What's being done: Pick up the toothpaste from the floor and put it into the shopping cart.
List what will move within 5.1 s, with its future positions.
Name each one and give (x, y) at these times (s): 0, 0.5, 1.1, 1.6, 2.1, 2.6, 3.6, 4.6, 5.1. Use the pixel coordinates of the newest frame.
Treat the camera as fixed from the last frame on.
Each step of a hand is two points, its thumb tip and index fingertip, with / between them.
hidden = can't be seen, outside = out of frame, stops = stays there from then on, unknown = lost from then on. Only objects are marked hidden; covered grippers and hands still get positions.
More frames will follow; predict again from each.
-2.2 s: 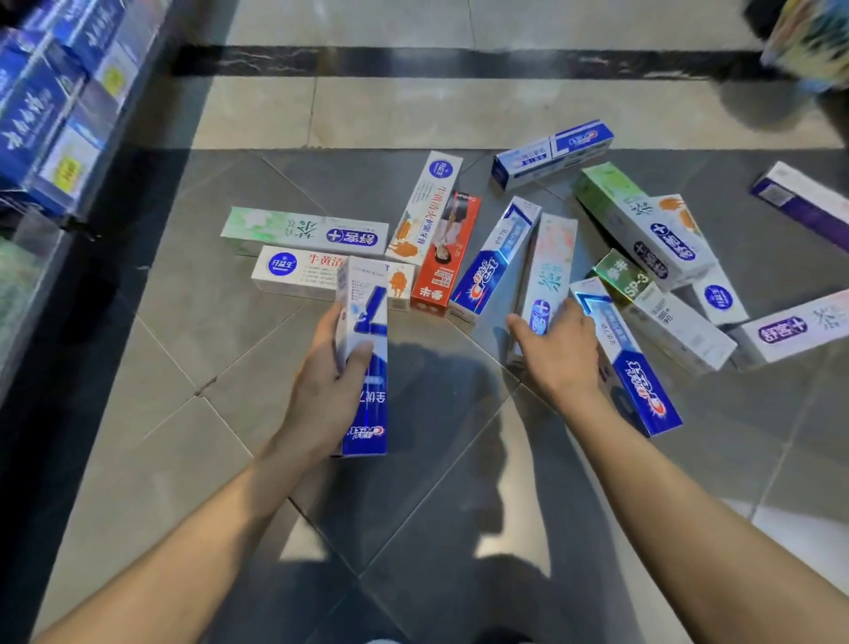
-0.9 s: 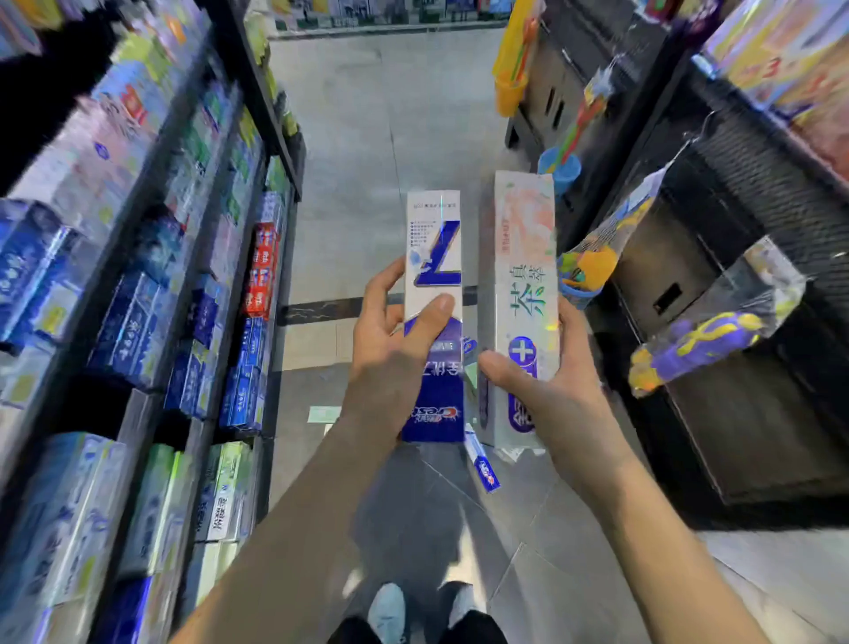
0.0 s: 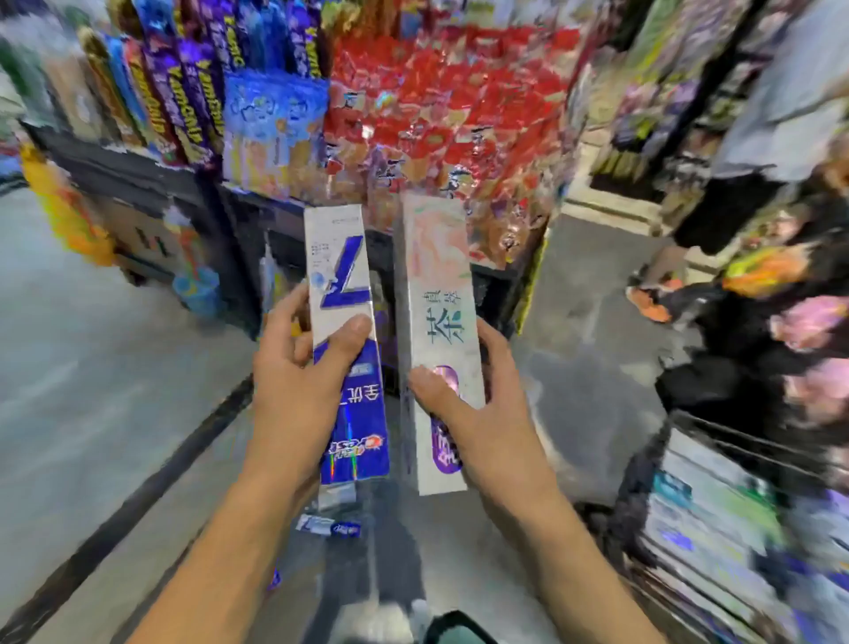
blue and white Crest toothpaste box: (345, 343) outside outside outside outside outside outside hidden hidden
peach tea toothpaste box: (440, 343) outside outside outside outside outside outside hidden hidden
left hand: (362, 321)/(327, 284) outside outside outside outside outside outside (391, 609)/(337, 620) (242, 497)/(204, 510)
right hand: (414, 380)/(449, 322) outside outside outside outside outside outside (496, 527)/(480, 480) (328, 419)/(333, 401)

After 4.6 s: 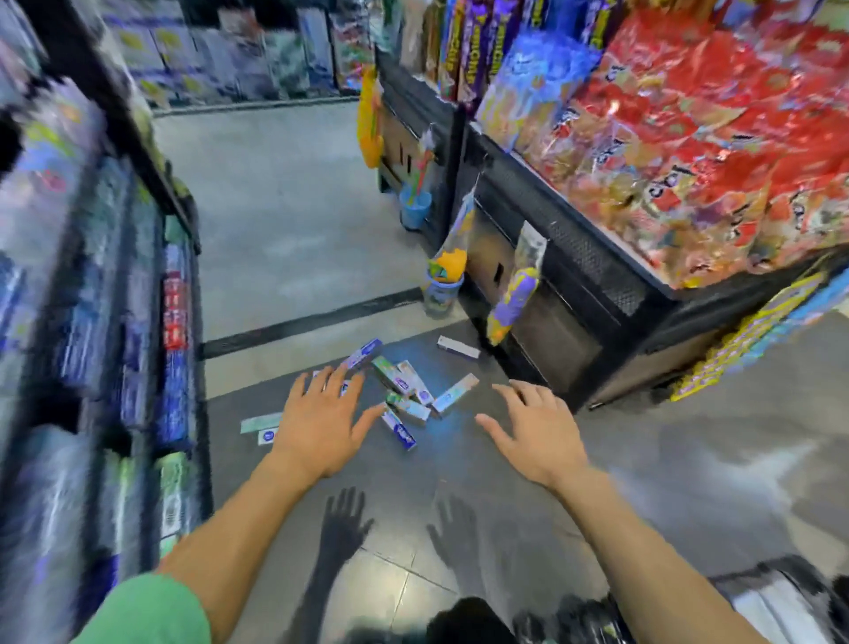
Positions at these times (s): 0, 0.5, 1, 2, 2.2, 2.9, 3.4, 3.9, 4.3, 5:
blue and white Crest toothpaste box: (395, 426) (395, 426) (395, 426) (395, 426) (395, 426) (392, 424) (374, 397) (357, 307) (364, 145) (428, 111)
olive and white SP-3 toothpaste box: (407, 405) (407, 405) (407, 405) (407, 405) (401, 407) (423, 404) (410, 395) (402, 306) (422, 143) (488, 146)
left hand: (378, 399)/(348, 397) (346, 304)/(325, 305) (354, 291)/(339, 303) (379, 414)/(373, 402) (383, 417)/(377, 406) (398, 433)/(395, 421) (379, 396)/(369, 396) (364, 294)/(352, 286) (378, 126)/(350, 106) (456, 85)/(440, 65)
right hand: (482, 414)/(499, 395) (424, 296)/(438, 296) (404, 294)/(415, 296) (400, 412)/(410, 399) (397, 413)/(409, 405) (417, 406)/(428, 400) (403, 396)/(414, 388) (388, 308)/(401, 290) (405, 139)/(420, 116) (463, 122)/(505, 110)

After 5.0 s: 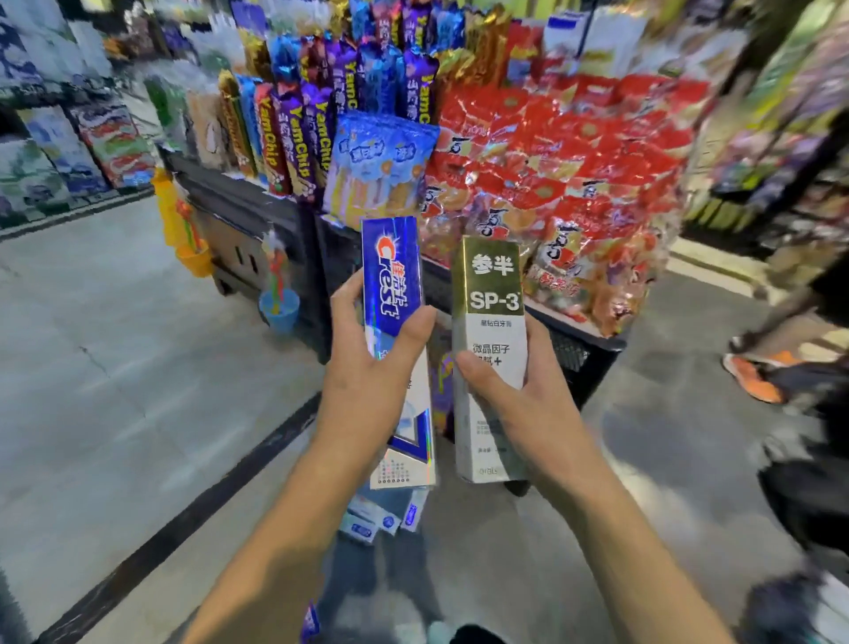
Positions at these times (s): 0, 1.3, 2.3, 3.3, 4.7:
blue and white Crest toothpaste box: (398, 352) hidden outside outside outside
olive and white SP-3 toothpaste box: (491, 359) hidden outside hidden outside

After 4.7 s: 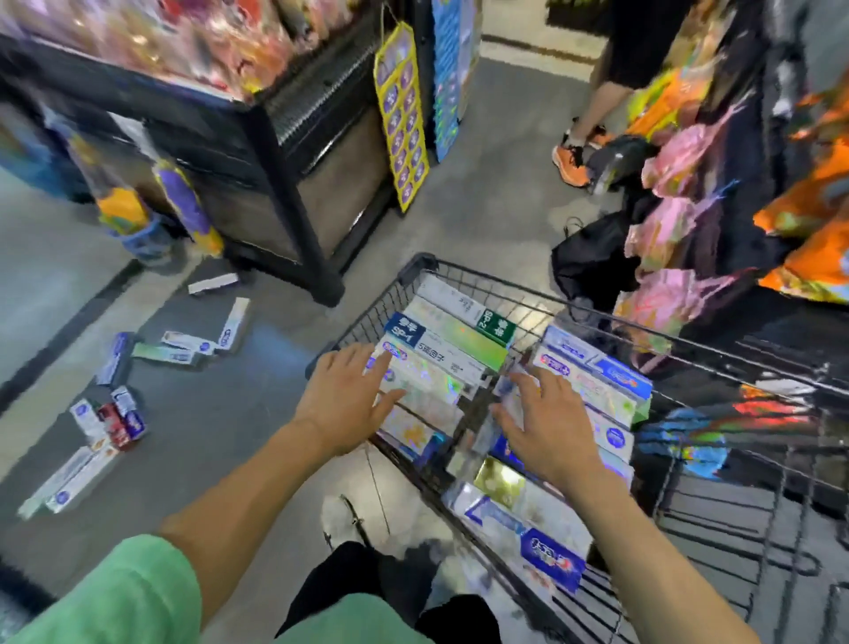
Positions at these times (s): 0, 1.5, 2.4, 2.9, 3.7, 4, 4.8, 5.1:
white toothpaste box with orange picture: (190, 343) (190, 343) (190, 343) (193, 340) (191, 338) (189, 328) outside outside
peach tea toothpaste box: (233, 324) (233, 324) (233, 324) (222, 324) (222, 325) (210, 313) outside outside
left hand: (398, 391)/(380, 362) outside (167, 326)/(163, 327) (185, 330)/(174, 323) (194, 327)/(183, 331) (186, 319)/(179, 320) outside outside
right hand: (495, 402)/(514, 384) outside/(7, 140) (212, 313)/(225, 305) (212, 327)/(212, 312) (215, 326)/(225, 320) (203, 316)/(212, 308) outside outside

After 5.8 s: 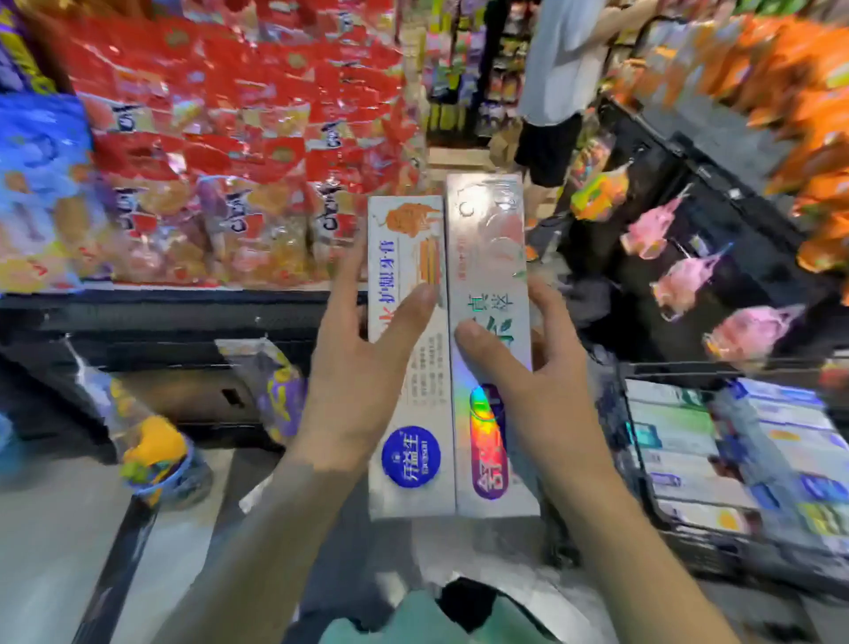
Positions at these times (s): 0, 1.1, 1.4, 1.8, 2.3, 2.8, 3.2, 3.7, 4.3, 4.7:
white toothpaste box with orange picture: (410, 356) outside outside (774, 383) (709, 401) (698, 408) (697, 401) (676, 416) (693, 403) hidden
peach tea toothpaste box: (491, 345) outside outside outside (694, 389) (692, 389) (686, 379) (696, 383) stops
left hand: (428, 284)/(389, 228) outside outside (793, 375)/(732, 366) (696, 400)/(678, 393) (686, 410)/(668, 396) (695, 421)/(682, 394) (672, 434)/(675, 406) (656, 407)/(641, 382) (586, 388)/(547, 381)
right hand: (460, 330)/(500, 274) outside outside (818, 411)/(832, 395) (689, 421)/(676, 393) (678, 414)/(665, 386) (683, 404)/(675, 380) (749, 398)/(741, 387) (725, 394)/(710, 385) (640, 369)/(625, 357)

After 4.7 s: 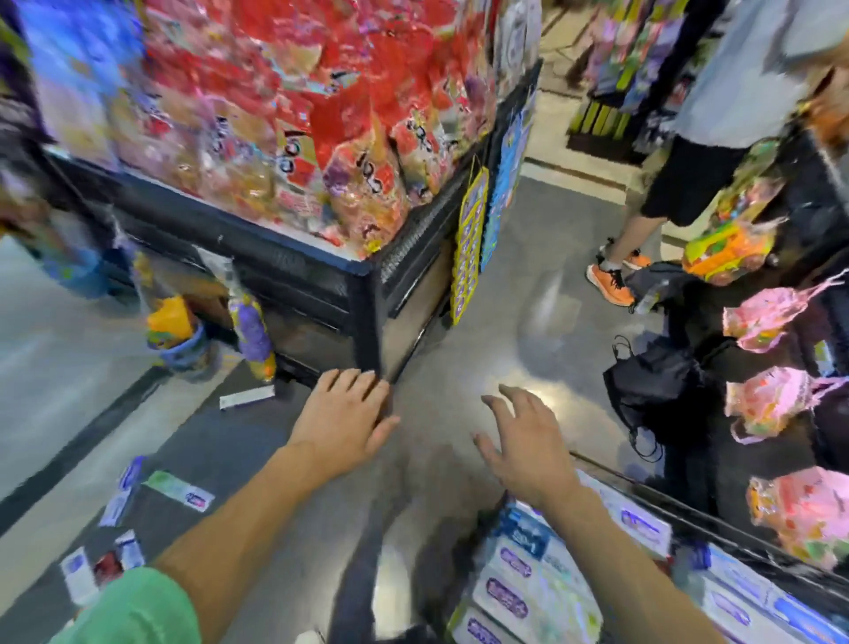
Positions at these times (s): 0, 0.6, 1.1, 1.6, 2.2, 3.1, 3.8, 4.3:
green lime tea toothpaste box: (179, 490) (179, 490) (179, 490) (179, 490) (179, 490) (176, 486) (95, 424) outside
white and purple toothpaste box: (247, 397) (247, 397) (247, 397) (247, 397) (247, 397) (197, 444) (134, 399) outside
left hand: (394, 420)/(374, 395) (31, 410)/(9, 424) (41, 341)/(18, 360) (110, 386)/(95, 398) (179, 447)/(161, 446) (181, 475)/(170, 492) (96, 414)/(78, 418) outside
right hand: (480, 433)/(492, 416) (139, 371)/(168, 354) (129, 309)/(153, 303) (157, 365)/(175, 358) (237, 410)/(239, 393) (183, 439)/(191, 447) (124, 396)/(116, 383) outside

